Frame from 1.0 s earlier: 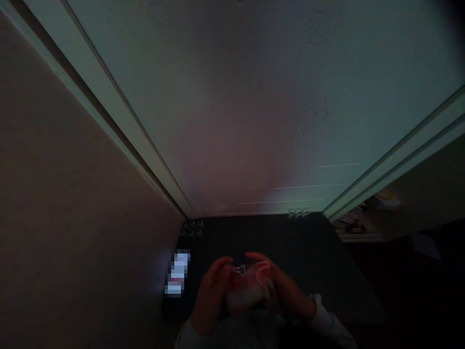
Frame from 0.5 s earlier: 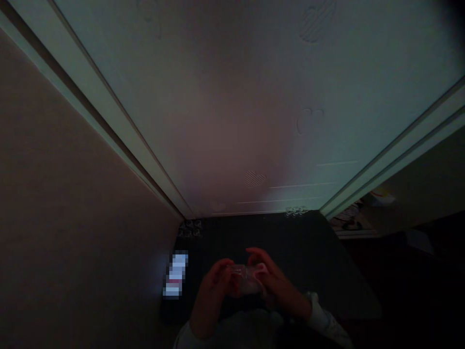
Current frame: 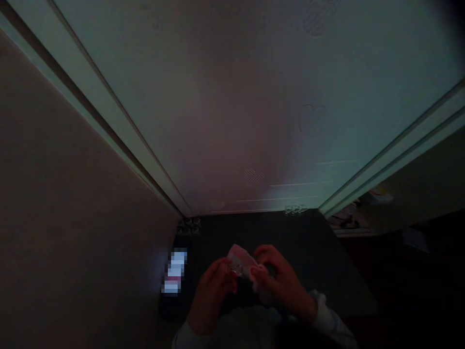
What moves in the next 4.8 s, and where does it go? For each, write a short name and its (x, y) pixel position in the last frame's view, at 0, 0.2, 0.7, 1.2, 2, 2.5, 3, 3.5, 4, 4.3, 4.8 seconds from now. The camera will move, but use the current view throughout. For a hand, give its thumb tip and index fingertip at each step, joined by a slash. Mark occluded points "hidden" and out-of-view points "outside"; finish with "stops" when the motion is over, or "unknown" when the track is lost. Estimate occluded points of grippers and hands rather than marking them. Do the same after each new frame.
pink and white striped cloth: (247, 264) (246, 258) (246, 246) (253, 266) (263, 280) (272, 286) (271, 295) (265, 320) (265, 297) (259, 268) (269, 266)
small clear stemmed glass: (240, 270) (240, 271) (242, 270) (241, 271) (258, 291) (263, 286) (263, 291) (255, 298) (252, 289) (253, 281) (248, 274)
left hand: (226, 263)/(231, 263) (227, 264)/(231, 262) (230, 266)/(230, 262) (224, 267)/(223, 261) (242, 285)/(239, 274) (252, 283)/(248, 273) (259, 287)/(257, 280) (248, 294)/(248, 284) (243, 289)/(240, 282) (246, 285)/(241, 280) (241, 277)/(238, 274)
right hand: (255, 267)/(258, 271) (254, 266)/(255, 268) (257, 267)/(252, 264) (260, 265)/(253, 265) (271, 272)/(264, 272) (277, 282)/(267, 272) (273, 293)/(268, 289) (262, 301)/(261, 307) (270, 282)/(265, 280) (266, 280)/(261, 279) (281, 260)/(278, 267)

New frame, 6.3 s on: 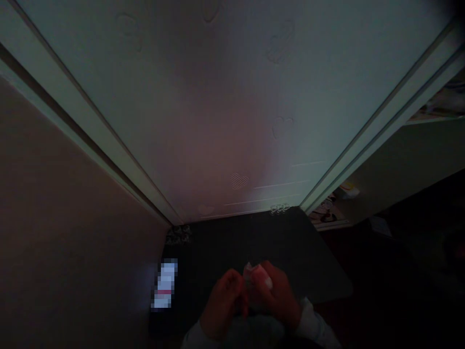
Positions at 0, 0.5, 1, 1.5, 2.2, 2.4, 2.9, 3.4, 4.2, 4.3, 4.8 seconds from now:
pink and white striped cloth: (258, 278) (253, 276) (251, 268) (245, 281) (241, 304) (242, 301) (242, 298) (246, 310) (243, 292) (245, 288) (237, 276)
small clear stemmed glass: (247, 278) (241, 277) (243, 276) (236, 277) (232, 286) (232, 288) (233, 298) (234, 287) (231, 304) (233, 301) (228, 280)
left hand: (243, 276)/(243, 287) (237, 273)/(238, 284) (251, 288)/(239, 287) (239, 287)/(237, 274) (223, 299)/(236, 288) (226, 299)/(236, 288) (233, 308)/(230, 301) (233, 303)/(229, 288) (218, 299)/(229, 331) (220, 293)/(231, 319) (222, 291)/(224, 277)
right hand: (253, 273)/(255, 283) (249, 269)/(250, 281) (253, 257)/(248, 262) (246, 269)/(239, 275) (243, 283)/(235, 283) (240, 292)/(234, 294) (237, 310)/(235, 310) (242, 281)/(240, 281) (240, 302)/(242, 301) (240, 299)/(247, 298) (243, 275)/(236, 273)

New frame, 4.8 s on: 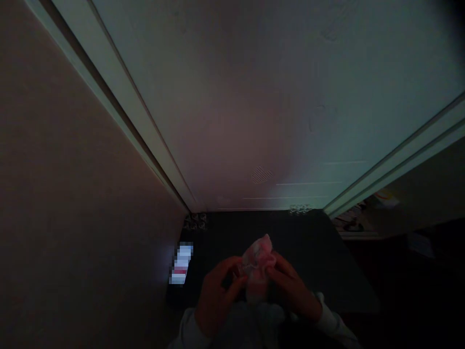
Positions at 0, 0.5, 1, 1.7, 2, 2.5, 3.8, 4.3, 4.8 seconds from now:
small clear stemmed glass: (248, 268) (247, 266) (247, 262) (248, 269) (248, 268) (252, 267) (249, 272) (249, 277) (250, 276)
left hand: (243, 277)/(244, 264) (241, 276)/(244, 264) (238, 272)/(244, 259) (243, 278)/(251, 262) (245, 279)/(251, 263) (246, 283)/(253, 264) (244, 284)/(245, 272) (239, 273)/(240, 289) (242, 287)/(242, 272)

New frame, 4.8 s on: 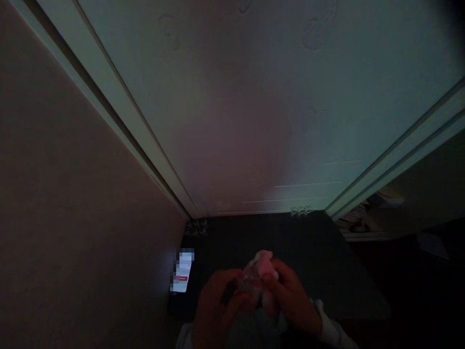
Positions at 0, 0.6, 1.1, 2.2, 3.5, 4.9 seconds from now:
pink and white striped cloth: (263, 272) (264, 275) (265, 279) (252, 276) (256, 291) (259, 277)
left hand: (241, 293)/(241, 277) (244, 293)/(241, 267) (245, 294)/(246, 280) (232, 277)/(234, 293) (240, 285)/(245, 274) (244, 288)/(244, 279)
right hand: (260, 273)/(258, 279) (260, 274)/(257, 276) (274, 264)/(262, 273) (253, 279)/(252, 287) (257, 258)/(248, 260) (258, 267)/(258, 273)

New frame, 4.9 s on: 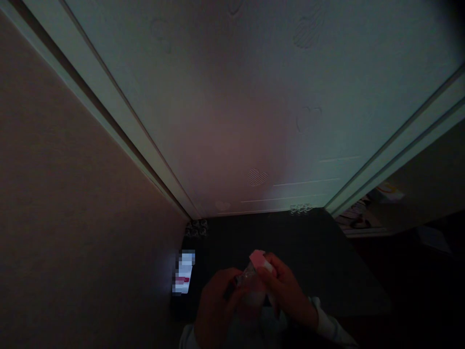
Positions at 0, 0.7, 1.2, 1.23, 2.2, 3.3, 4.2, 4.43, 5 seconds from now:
pink and white striped cloth: (258, 276) (263, 264) (262, 266) (262, 266) (263, 273) (253, 281) (249, 268) (251, 266) (260, 296)
small clear stemmed glass: (246, 277) (249, 286) (247, 300) (248, 301) (249, 290) (250, 294) (237, 280) (239, 277) (251, 287)
left hand: (244, 288)/(243, 279) (248, 292)/(254, 288) (239, 316)/(243, 310) (240, 322)/(244, 312) (238, 288)/(244, 284) (241, 293)/(241, 297) (229, 265)/(229, 291) (230, 268)/(235, 287) (241, 302)/(245, 288)
right hand: (257, 266)/(257, 272) (258, 287)/(262, 292) (267, 304)/(259, 298) (270, 305)/(258, 296) (269, 285)/(259, 293) (258, 291)/(259, 303) (257, 282)/(256, 292) (260, 279)/(258, 290) (257, 291)/(253, 291)

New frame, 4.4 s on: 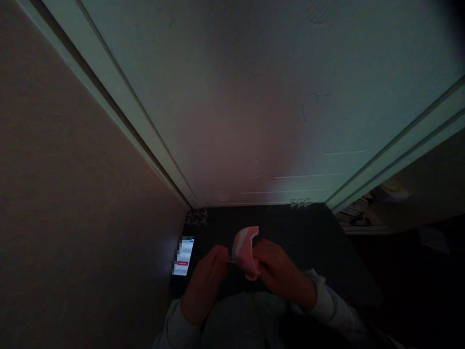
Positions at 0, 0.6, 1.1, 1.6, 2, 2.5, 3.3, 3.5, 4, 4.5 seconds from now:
pink and white striped cloth: (246, 251) (253, 277) (252, 257) (254, 263) (259, 277) (257, 270) (255, 257) (256, 258) (254, 262) (253, 271)
small clear stemmed glass: (234, 260) (244, 269) (244, 266) (245, 268) (248, 271) (248, 274) (246, 274) (246, 274) (245, 275) (247, 271)
left hand: (226, 251)/(230, 268) (234, 281)/(238, 270) (234, 271)/(236, 250) (238, 277)/(242, 264) (239, 288)/(244, 275) (242, 287)/(243, 277) (244, 283)/(242, 270) (242, 280)/(237, 262) (242, 280)/(239, 266) (238, 270)/(237, 263)
right hand: (254, 262)/(251, 272) (251, 273)/(246, 272) (252, 266)/(253, 268) (253, 265)/(248, 258) (252, 273)/(253, 270) (254, 272)/(254, 269) (256, 267)/(242, 251) (257, 271)/(247, 267) (256, 282)/(242, 271) (252, 269)/(244, 268)

